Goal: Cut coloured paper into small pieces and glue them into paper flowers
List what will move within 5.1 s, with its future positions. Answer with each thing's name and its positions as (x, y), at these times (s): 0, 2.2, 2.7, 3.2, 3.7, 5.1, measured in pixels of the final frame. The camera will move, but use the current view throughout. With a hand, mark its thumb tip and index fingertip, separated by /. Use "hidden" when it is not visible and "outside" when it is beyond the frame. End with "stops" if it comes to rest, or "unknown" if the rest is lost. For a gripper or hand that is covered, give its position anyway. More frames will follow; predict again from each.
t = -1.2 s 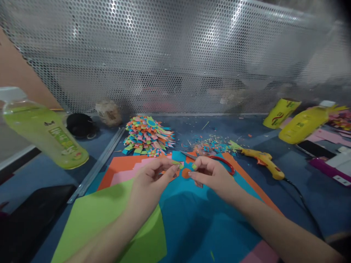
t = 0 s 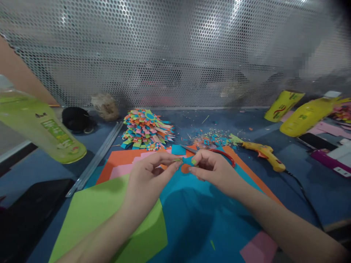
yellow hot glue gun: (264, 152) (268, 142) (252, 104) (218, 142) (210, 144) (210, 145)
left hand: (181, 164)/(180, 163) (191, 166)/(188, 162) (180, 157)/(173, 160) (167, 152)/(165, 164) (168, 153)/(168, 164) (169, 153)/(170, 162)
right hand: (186, 170)/(195, 168) (262, 143)/(270, 142) (234, 123)/(244, 119) (220, 153)/(230, 143) (217, 153)/(227, 156) (218, 154)/(225, 153)

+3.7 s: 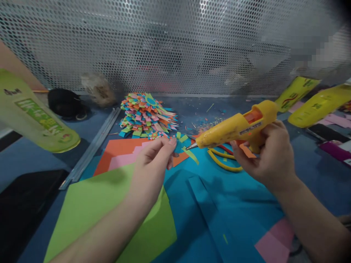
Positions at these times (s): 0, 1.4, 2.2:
yellow hot glue gun: (241, 126) (236, 128) (234, 130)
right hand: (231, 142)/(243, 144) (232, 143)/(242, 141) (232, 145)/(244, 132)

